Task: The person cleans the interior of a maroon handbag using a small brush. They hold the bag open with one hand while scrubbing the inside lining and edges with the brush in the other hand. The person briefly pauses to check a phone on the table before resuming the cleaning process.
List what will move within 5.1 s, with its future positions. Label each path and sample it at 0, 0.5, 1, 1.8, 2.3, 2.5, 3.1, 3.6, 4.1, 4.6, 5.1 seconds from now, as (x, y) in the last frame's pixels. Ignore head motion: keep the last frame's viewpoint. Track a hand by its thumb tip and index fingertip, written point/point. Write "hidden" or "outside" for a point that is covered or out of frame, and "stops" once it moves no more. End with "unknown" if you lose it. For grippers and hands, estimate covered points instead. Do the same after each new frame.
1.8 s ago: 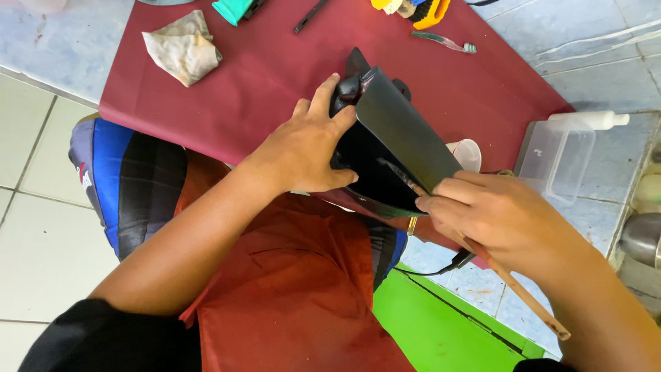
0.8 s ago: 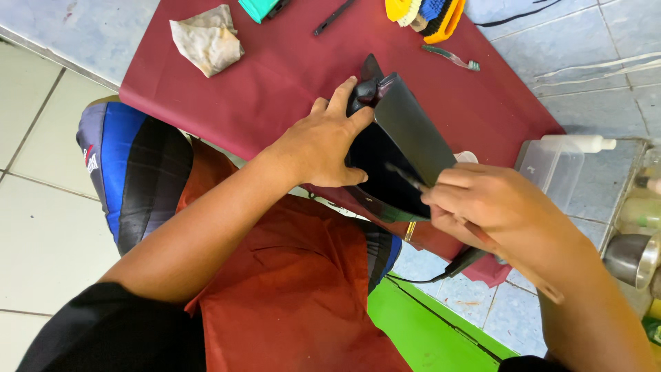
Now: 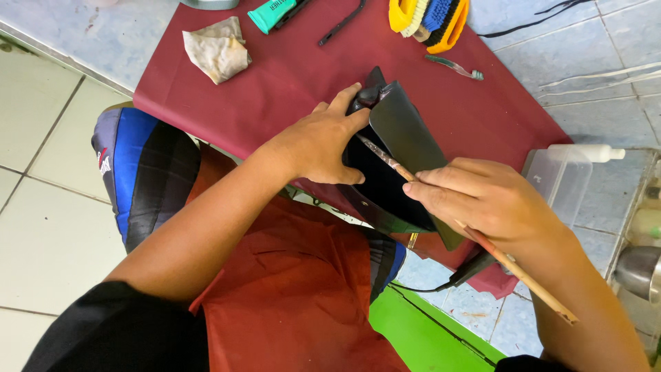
black handbag with maroon lining: (398, 153) (399, 154) (403, 166) (422, 170) (426, 159) (420, 156) (415, 157) (415, 159) (413, 179) (411, 180) (408, 182)
long wooden paintbrush: (468, 229) (454, 225) (473, 312) (497, 325) (466, 293) (481, 309) (480, 266) (469, 269) (418, 278) (407, 295) (390, 282)
left hand: (357, 185)/(369, 123) (358, 184)/(373, 124) (346, 201)/(391, 139) (349, 204)/(421, 102) (345, 200)/(408, 97) (344, 203)/(406, 98) (341, 202)/(402, 99) (340, 204)/(400, 102) (328, 214)/(394, 118) (327, 214)/(392, 119) (322, 215)/(390, 123)
right hand: (421, 193)/(408, 188) (419, 185)/(417, 195) (443, 257)/(460, 277) (474, 278)/(476, 288) (440, 254)/(429, 239) (450, 282)/(472, 292) (456, 242)/(467, 252) (425, 222)/(449, 241) (389, 239)/(398, 244) (398, 247)/(405, 274) (398, 269)/(396, 263)

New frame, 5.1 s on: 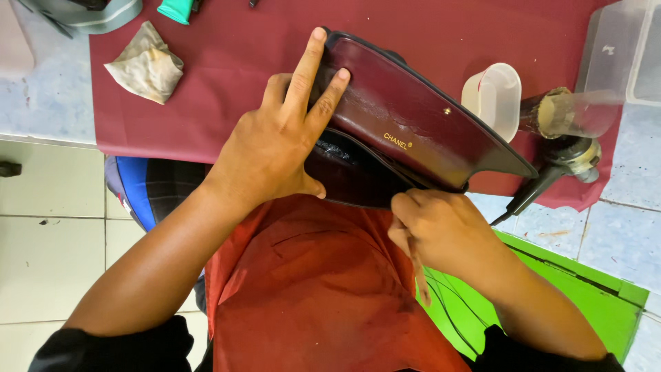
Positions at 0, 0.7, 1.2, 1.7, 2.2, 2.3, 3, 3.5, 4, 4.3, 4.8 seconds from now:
black handbag with maroon lining: (395, 134) (394, 133) (397, 132) (401, 135) (394, 137) (394, 137) (394, 142) (398, 134) (402, 123) (401, 117) (391, 113)
long wooden paintbrush: (413, 246) (413, 228) (405, 219) (441, 236) (447, 237) (464, 232) (452, 252) (400, 220) (394, 208) (402, 244) (421, 257)
left hand: (315, 200)/(346, 74) (319, 198)/(345, 73) (318, 201)/(345, 74) (320, 202)/(346, 71) (315, 201)/(341, 73) (316, 202)/(342, 75) (317, 204)/(340, 77) (318, 200)/(343, 70) (323, 194)/(345, 57) (323, 191)/(344, 52) (321, 188)/(343, 49)
right hand: (420, 229)/(414, 224) (374, 191)/(372, 200) (354, 189)/(351, 188) (396, 201)/(393, 208) (423, 219)/(419, 219) (421, 209)/(415, 212) (422, 222)/(422, 226) (356, 193)/(353, 189) (347, 184)/(346, 180) (388, 201)/(376, 210) (395, 217)/(390, 218)

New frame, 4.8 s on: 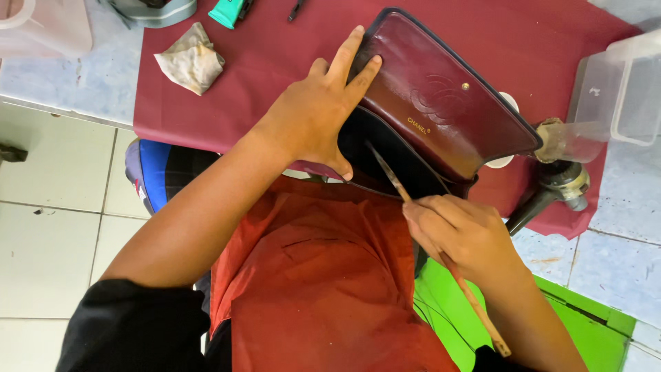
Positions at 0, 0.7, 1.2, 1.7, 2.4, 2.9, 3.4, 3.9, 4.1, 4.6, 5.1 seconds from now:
black handbag with maroon lining: (415, 119) (423, 134) (428, 127) (426, 127) (437, 55) (429, 88) (430, 112) (423, 111) (424, 101) (419, 102) (426, 102)
long wooden paintbrush: (438, 248) (497, 260) (522, 261) (540, 264) (527, 208) (502, 226) (508, 251) outside outside outside outside
left hand: (343, 183)/(377, 60) (357, 178)/(377, 71) (361, 120)/(387, 99) (368, 116)/(381, 98) (364, 80)/(369, 85) (377, 121)/(370, 115) (360, 154)/(364, 159) (374, 155)/(369, 138) (369, 146)/(366, 117) (363, 138)/(360, 102) (373, 132)/(367, 93)
right hand: (414, 211)/(410, 211) (461, 227)/(459, 224) (488, 224)/(482, 227) (501, 226)/(494, 232) (496, 174)/(491, 173) (479, 200)/(473, 201) (472, 208)/(468, 211) (648, 277)/(652, 273) outside (636, 162)/(621, 165) (624, 156)/(609, 162)

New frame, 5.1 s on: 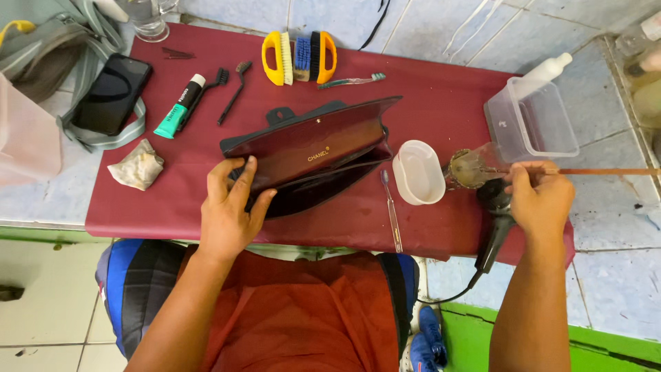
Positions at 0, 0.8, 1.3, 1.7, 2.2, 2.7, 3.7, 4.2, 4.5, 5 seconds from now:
black handbag with maroon lining: (308, 157) (314, 164) (307, 160) (308, 160) (295, 166) (295, 168) (298, 170) (303, 169) stops
long wooden paintbrush: (568, 172) (555, 213) (555, 229) (502, 267) (401, 268) (378, 251) (364, 222) (383, 217) (381, 217) (392, 256)
left hand: (271, 190)/(251, 159) (272, 219)/(254, 177) (271, 218)/(258, 178) (268, 213)/(256, 182) (271, 219)/(269, 195) (269, 215)/(273, 196) (275, 214)/(270, 188) (275, 222)/(267, 194) (274, 222)/(264, 192) (279, 227)/(270, 200)
right hand: (520, 168)/(512, 177) (530, 189)/(532, 187) (546, 217)/(550, 214) (514, 276)/(517, 272) (349, 240)/(344, 240) (327, 232)/(321, 232) (317, 213)/(309, 214) (332, 215)/(325, 216) (332, 217)/(324, 217) (340, 245)/(332, 248)

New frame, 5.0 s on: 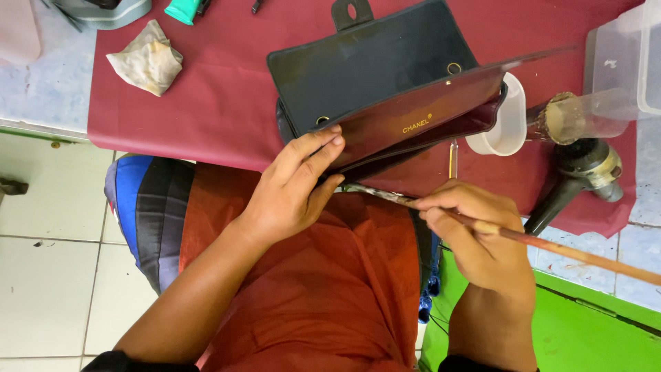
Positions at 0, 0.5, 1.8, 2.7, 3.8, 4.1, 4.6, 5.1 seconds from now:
black handbag with maroon lining: (393, 103) (390, 104) (381, 89) (381, 96) (387, 94) (393, 97) (398, 90) (393, 87)
long wooden paintbrush: (506, 234) (491, 222) (493, 162) (540, 185) (516, 204) (594, 222) outside outside
left hand: (343, 172)/(344, 137) (340, 172)/(343, 138) (334, 151)/(332, 99) (338, 168)/(339, 135) (339, 168)/(341, 126) (337, 164)/(337, 114) (328, 165)/(319, 102) (322, 161)/(317, 98)
right hand: (428, 207)/(416, 209) (428, 182)/(417, 182) (440, 134)/(431, 132) (466, 167)/(451, 167) (445, 177)/(432, 179) (521, 181)/(505, 182) outside outside

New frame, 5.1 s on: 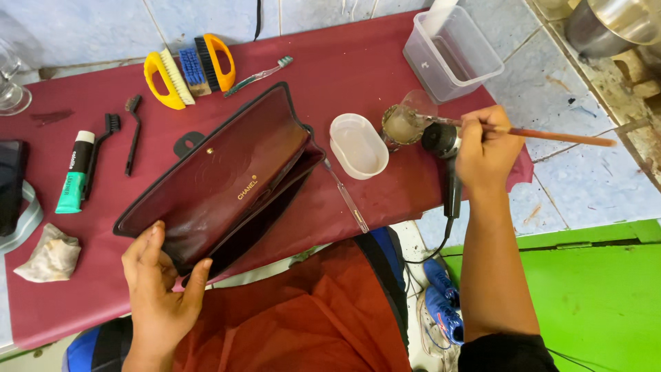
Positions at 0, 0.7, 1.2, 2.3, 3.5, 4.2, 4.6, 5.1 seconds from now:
black handbag with maroon lining: (229, 184) (228, 184) (206, 194) (174, 210) (171, 203) (183, 196) (174, 197) (161, 192)
long wooden paintbrush: (514, 131) (517, 170) (384, 247) (352, 157) (321, 186) (319, 202) (336, 189) (353, 176)
left hand: (204, 265)/(158, 228) (210, 260)/(164, 225) (204, 258)/(169, 230) (189, 263)/(199, 244) (186, 247)/(185, 219) (191, 245)/(191, 217) (172, 243)/(171, 216) (180, 232)/(216, 203)
right hand: (474, 121)/(464, 125) (484, 143)/(480, 137) (331, 225)/(325, 231) (313, 174)/(314, 180) (282, 185)/(277, 188) (282, 193)/(277, 193) (302, 178)/(302, 186) (310, 180)/(312, 178)

